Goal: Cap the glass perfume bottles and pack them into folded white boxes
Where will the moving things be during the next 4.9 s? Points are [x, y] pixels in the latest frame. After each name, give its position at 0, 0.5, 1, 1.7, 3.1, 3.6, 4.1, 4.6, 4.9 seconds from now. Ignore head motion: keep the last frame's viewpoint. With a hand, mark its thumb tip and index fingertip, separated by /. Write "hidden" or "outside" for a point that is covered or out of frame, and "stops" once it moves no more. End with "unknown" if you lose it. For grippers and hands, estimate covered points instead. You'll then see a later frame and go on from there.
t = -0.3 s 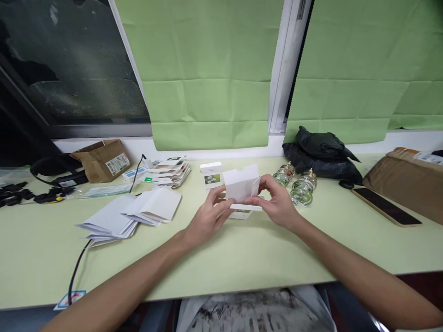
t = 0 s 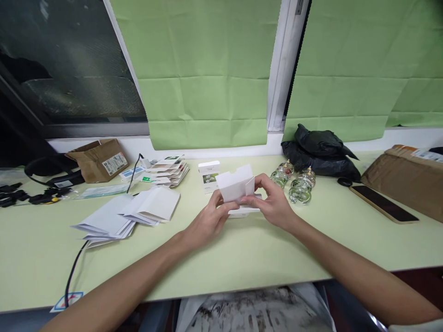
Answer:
white folded cardboard insert: [235, 184] [235, 181] [239, 182] [242, 185] [242, 199] [238, 208] stops
left hand: [227, 212]/[240, 207] [230, 210]/[241, 203] [231, 212]/[240, 203] [231, 211]/[239, 203] [238, 220]/[241, 205] [231, 213]/[236, 196] [230, 213]/[237, 198] [232, 213]/[237, 197] [234, 214]/[240, 200]
right hand: [243, 199]/[249, 192] [243, 196]/[249, 190] [245, 195]/[251, 189] [250, 193]/[254, 177] [253, 202]/[247, 186] [252, 207]/[252, 212] [250, 209]/[249, 214] [249, 212]/[244, 215] [253, 207]/[245, 211]

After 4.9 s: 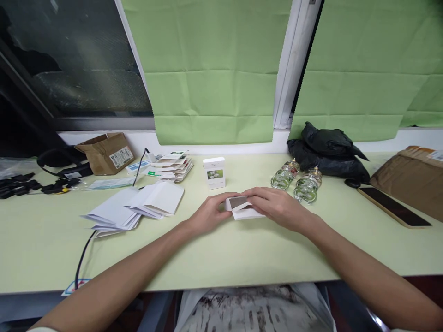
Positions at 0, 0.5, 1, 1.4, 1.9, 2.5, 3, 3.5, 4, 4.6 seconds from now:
white folded cardboard insert: [242, 206] [244, 201] [243, 198] [244, 195] hidden hidden hidden hidden hidden hidden
white perfume box with green picture: [243, 212] [244, 207] [244, 204] [244, 201] [241, 197] [249, 178] stops
left hand: [237, 211]/[243, 197] [239, 210]/[241, 198] [238, 208]/[238, 202] [236, 204]/[236, 199] [236, 202]/[233, 185] [218, 184]/[210, 172] [216, 183]/[198, 167] [213, 182]/[205, 171] stops
right hand: [256, 204]/[248, 208] [254, 202]/[249, 206] [255, 200]/[248, 203] [258, 188]/[255, 180] [249, 197]/[256, 171] [251, 184]/[255, 170] [252, 187]/[253, 177] [253, 186]/[255, 172] [256, 186]/[265, 168] [250, 193]/[248, 194]

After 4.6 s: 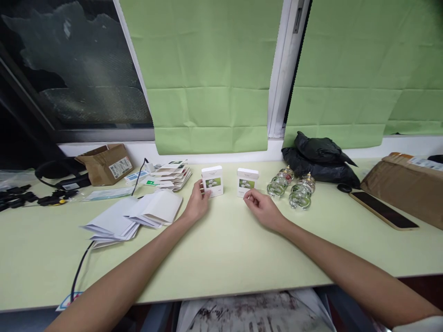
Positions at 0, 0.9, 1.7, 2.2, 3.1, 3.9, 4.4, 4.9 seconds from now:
round glass perfume bottle: [276, 188] [276, 188] [276, 188] [276, 188] [275, 188] [276, 172] [238, 205] [236, 210]
left hand: [210, 190]/[206, 181] [209, 190]/[207, 183] [210, 191]/[207, 181] [209, 188]/[200, 177] [215, 189]/[209, 192] [219, 193]/[214, 196] [236, 215]/[234, 202] [235, 214]/[232, 210]
right hand: [247, 200]/[246, 201] [253, 193]/[260, 181] [251, 190]/[254, 186] [246, 206]/[251, 210] [277, 179]/[283, 171] [279, 173]/[284, 161] [242, 205]/[242, 189] [238, 210]/[239, 198]

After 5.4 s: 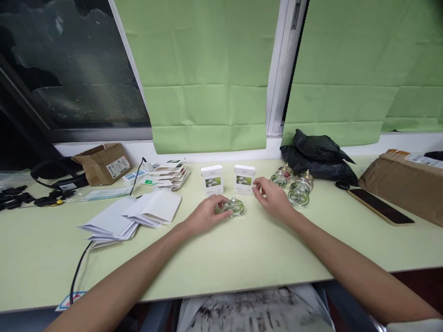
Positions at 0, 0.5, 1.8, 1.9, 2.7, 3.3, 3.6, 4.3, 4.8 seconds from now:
right hand: [255, 190]/[253, 186] [276, 194]/[269, 189] [244, 194]/[244, 193] [244, 194]/[243, 194] [244, 195]/[243, 195] [244, 198]/[242, 197] [244, 199]/[243, 200] [244, 200]/[246, 203] [244, 201]/[242, 196]

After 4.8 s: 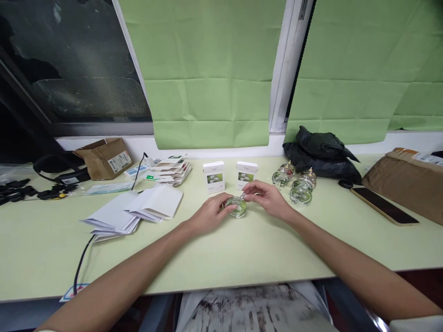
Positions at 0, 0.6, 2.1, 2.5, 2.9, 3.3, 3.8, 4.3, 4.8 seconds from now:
right hand: [246, 198]/[244, 192] [247, 197]/[245, 196] [248, 198]/[250, 201] [248, 197]/[250, 200] [248, 198]/[250, 200] [247, 198]/[249, 201] [246, 197]/[244, 194] [244, 196]/[240, 194] [242, 197]/[240, 193]

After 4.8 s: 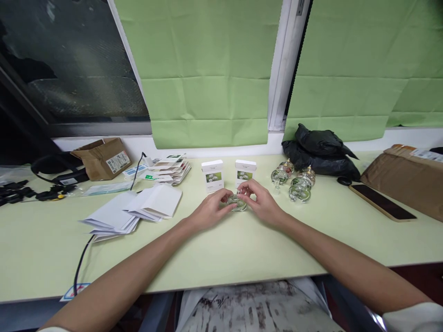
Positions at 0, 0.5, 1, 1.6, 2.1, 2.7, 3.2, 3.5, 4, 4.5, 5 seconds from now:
round glass perfume bottle: [237, 202] [231, 199] [231, 199] [229, 196] [228, 196] [230, 196] [235, 201] stops
small spray pump with tube: [237, 194] [231, 191] [231, 191] [228, 188] [228, 188] [230, 189] hidden hidden hidden hidden hidden
small silver bottle cap: [277, 190] [277, 190] [277, 190] [277, 190] [260, 187] [241, 185] [236, 190] stops
left hand: [236, 205]/[234, 199] [230, 201]/[228, 197] [229, 202]/[228, 196] [227, 199]/[226, 191] [221, 190]/[225, 187] [232, 201]/[231, 195] [237, 205]/[236, 198] [233, 205]/[231, 198] stops
right hand: [241, 195]/[239, 192] [246, 192]/[246, 196] [246, 195]/[252, 203] [250, 196]/[249, 200] [277, 188]/[277, 184] [247, 186]/[239, 180] [240, 191]/[235, 187] [240, 194]/[236, 188] [238, 202]/[233, 188] [237, 206]/[233, 189] [237, 206]/[233, 189]

